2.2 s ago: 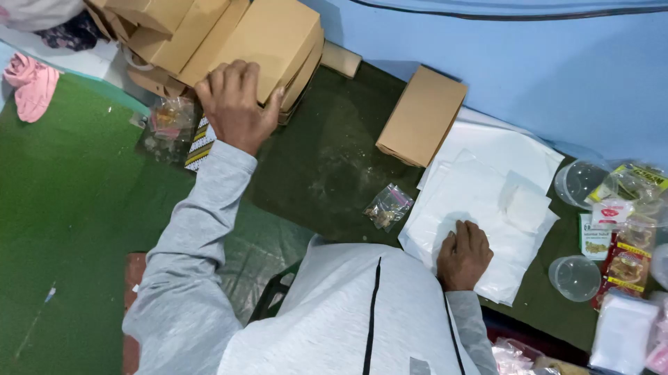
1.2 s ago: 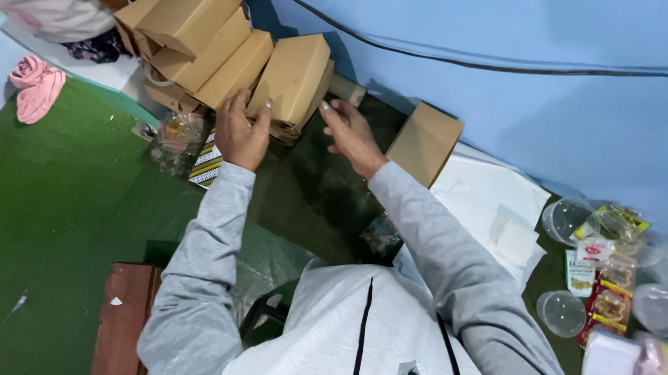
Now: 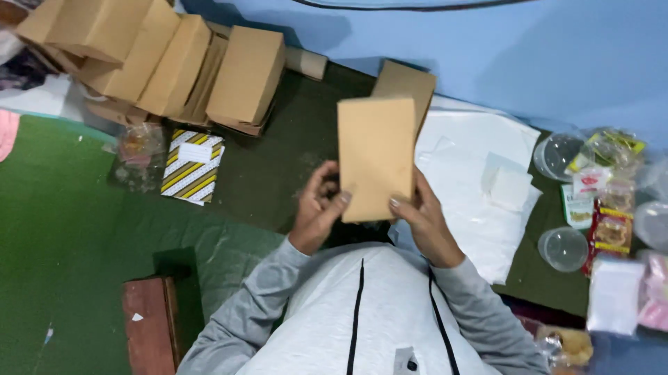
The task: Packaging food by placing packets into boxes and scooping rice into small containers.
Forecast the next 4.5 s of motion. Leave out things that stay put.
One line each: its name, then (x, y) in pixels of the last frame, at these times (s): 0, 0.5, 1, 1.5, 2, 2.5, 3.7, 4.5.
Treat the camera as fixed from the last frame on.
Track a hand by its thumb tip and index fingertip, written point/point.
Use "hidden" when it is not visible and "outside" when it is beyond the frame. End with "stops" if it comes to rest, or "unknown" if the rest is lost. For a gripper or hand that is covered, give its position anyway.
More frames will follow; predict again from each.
brown cardboard food box: (377, 158) (458, 210) (446, 216) (442, 216) (453, 217) (455, 220) (436, 220) (437, 219)
small zip bag of brown seasoning: (370, 205) (370, 205) (370, 205) (370, 205) (370, 205) (370, 205) (372, 229) (373, 230)
left hand: (348, 194)/(334, 164) (418, 251)/(419, 214) (417, 251)/(417, 216) (413, 246)/(410, 216) (422, 236)/(423, 211) (383, 211)/(389, 187) (370, 225)/(374, 204) (373, 227)/(378, 198)
right hand: (388, 199)/(403, 158) (470, 241)/(473, 225) (455, 247)/(476, 237) (446, 241)/(461, 236) (440, 252)/(469, 249) (440, 253)/(466, 244) (430, 251)/(454, 239) (430, 248)/(451, 237)

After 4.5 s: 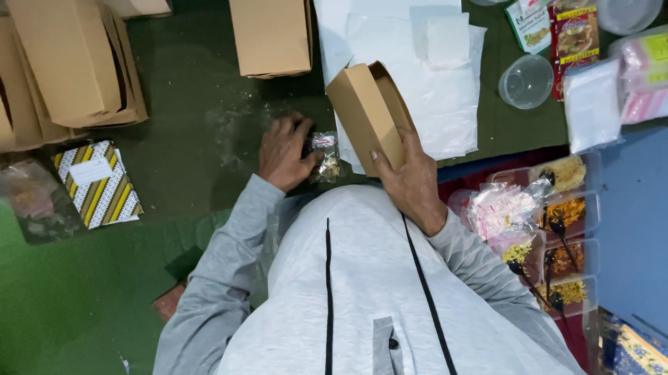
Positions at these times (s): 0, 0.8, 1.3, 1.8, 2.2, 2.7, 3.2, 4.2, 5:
brown cardboard food box: (371, 117) (370, 116) (372, 135) (368, 134) (377, 106) (340, 116) (349, 120) (343, 124) (342, 121)
small zip bag of brown seasoning: (324, 157) (302, 129) (463, 111) (440, 104) stops
left hand: (319, 155)/(310, 123) (311, 145)/(305, 134) (467, 108)/(463, 101) (431, 104)/(433, 71) (358, 104)/(335, 67) (342, 137)/(306, 112) (301, 131)/(297, 123) (293, 135)/(297, 125) (295, 135)/(299, 128)
right hand: (375, 152)/(395, 128) (371, 156)/(390, 133) (352, 172)/(370, 146) (348, 175)/(367, 138) (349, 160)/(371, 136) (327, 179)/(328, 155) (379, 132)/(386, 118) (439, 55)/(434, 10) (434, 69)/(441, 31)

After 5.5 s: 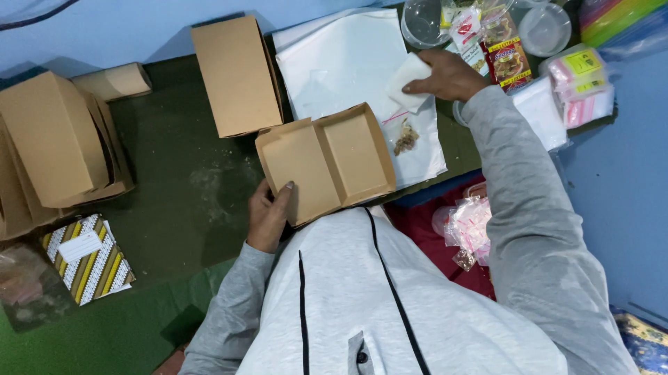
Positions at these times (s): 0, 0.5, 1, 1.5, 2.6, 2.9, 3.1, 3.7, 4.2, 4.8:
white square packet: (409, 82) (384, 115) (345, 139) stops
small zip bag of brown seasoning: (403, 133) (403, 133) (403, 133) (403, 133) (401, 136) (403, 137) (403, 132) (352, 172) (352, 170) (348, 177)
left hand: (289, 184)/(287, 174) (294, 180)/(289, 173) (292, 180)/(289, 176) (292, 180)/(291, 177) (303, 193)/(297, 184) (303, 193)/(298, 185) (303, 192)/(298, 184) (303, 191)/(298, 188) (302, 192)/(298, 188) (302, 188)/(297, 181)
right hand: (405, 90)/(412, 72) (367, 116)/(384, 100) (337, 137)/(358, 102) (345, 162)/(351, 133) (402, 123)/(406, 116) (405, 127)/(406, 125) (424, 126)/(421, 127) (363, 172)/(360, 163) (369, 171)/(367, 151) (361, 175)/(359, 163)

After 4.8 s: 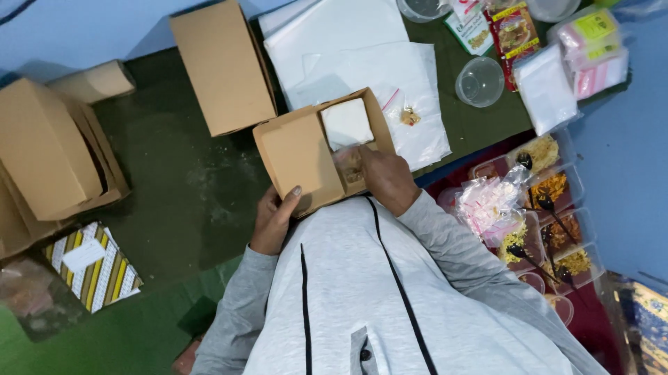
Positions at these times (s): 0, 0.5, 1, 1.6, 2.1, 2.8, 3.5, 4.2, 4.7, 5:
small zip bag of brown seasoning: (350, 167) (376, 172) stops
small zip bag of yellowish seasoning: (404, 111) (404, 111) (404, 111) (404, 111) (404, 111) (401, 106) (405, 111) (422, 117) (392, 167) (382, 162)
right hand: (364, 163)/(360, 150) (409, 103)/(406, 80) (396, 102)/(396, 99) (395, 100)/(392, 96) (398, 101)/(406, 87) (392, 101)/(396, 87) (391, 94)/(392, 88) (420, 100)/(420, 99) (397, 146)/(394, 142) (388, 143)/(383, 140)

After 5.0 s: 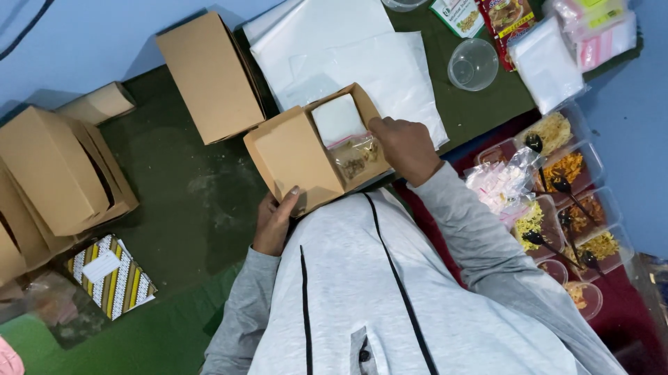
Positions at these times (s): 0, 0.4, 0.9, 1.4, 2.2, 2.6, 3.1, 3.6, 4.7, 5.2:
brown cardboard food box: (318, 148) (317, 146) (313, 152) (318, 164) (319, 172) (316, 171) (322, 169) (313, 168) (313, 160) (324, 152)
small zip bag of yellowish seasoning: (364, 150) (361, 167) stops
left hand: (301, 184)/(295, 177) (303, 187)/(294, 176) (298, 191)/(289, 180) (303, 207)/(291, 197) (305, 215)/(293, 204) (307, 219)/(280, 197) (324, 237)/(279, 194) (330, 227)/(292, 192) (325, 212)/(305, 197) (324, 207)/(298, 176)
right hand: (380, 133)/(375, 130) (375, 127)/(379, 108) (374, 148)/(377, 132) (414, 96)/(426, 77) (412, 92)/(422, 69) (365, 166)/(364, 145) (357, 134)/(354, 115) (343, 114)/(332, 103) (308, 110)/(287, 106) (317, 107)/(298, 107)

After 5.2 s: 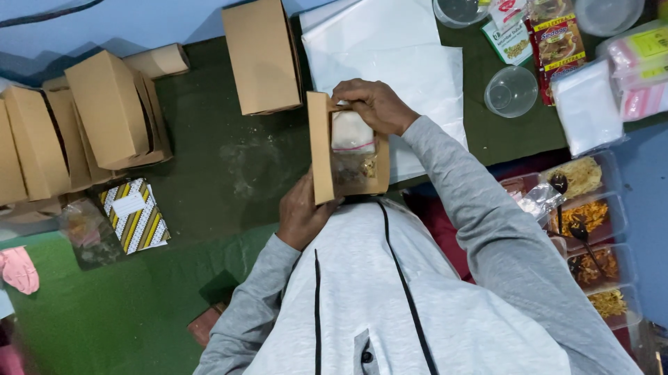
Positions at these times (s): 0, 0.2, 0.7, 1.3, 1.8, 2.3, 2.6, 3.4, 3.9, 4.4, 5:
brown cardboard food box: (347, 146) (354, 146) (355, 145) (358, 147) (353, 151) (352, 150) (353, 143) (350, 145) (349, 138) (350, 140) (359, 139)
left hand: (335, 197)/(318, 162) (335, 200)/(326, 163) (343, 194)/(337, 169) (349, 195)/(339, 178) (339, 188)/(319, 165) (339, 180)/(325, 160) (343, 174)/(327, 155) (334, 179)/(315, 153) (343, 186)/(330, 154) (349, 192)/(328, 154) (348, 188)/(332, 163)
right hand: (349, 103)/(332, 99) (355, 105)/(336, 100) (364, 98)/(355, 91) (404, 112)/(400, 100) (372, 152)/(381, 138) (369, 149)/(379, 138) (373, 141)/(379, 131) (367, 195)/(378, 153) (374, 187)/(382, 170) (373, 188)/(372, 176) (381, 192)/(377, 181)

